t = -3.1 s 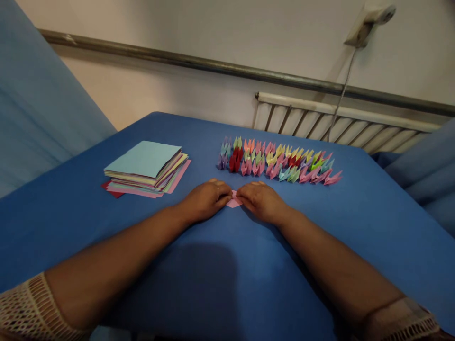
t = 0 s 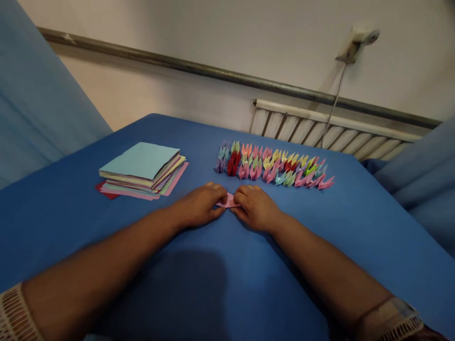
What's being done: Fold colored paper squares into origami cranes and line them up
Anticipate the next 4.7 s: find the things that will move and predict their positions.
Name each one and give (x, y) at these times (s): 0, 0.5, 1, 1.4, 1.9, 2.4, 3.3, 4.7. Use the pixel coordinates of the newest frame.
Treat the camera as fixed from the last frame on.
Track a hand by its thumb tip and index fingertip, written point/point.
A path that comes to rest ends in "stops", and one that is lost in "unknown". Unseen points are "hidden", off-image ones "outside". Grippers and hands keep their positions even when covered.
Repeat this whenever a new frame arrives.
left hand: (223, 208)/(225, 205) (223, 201)/(223, 203) (218, 202)/(219, 201) (228, 198)/(228, 196) (227, 197)/(225, 195) (224, 199)/(226, 200) (225, 205)/(228, 206) (225, 205)/(228, 205)
right hand: (232, 209)/(235, 207) (235, 204)/(234, 205) (234, 210)/(224, 207) (233, 210)/(223, 208) (232, 210)/(223, 209) (234, 210)/(224, 208) (233, 207)/(227, 206) (236, 206)/(229, 205)

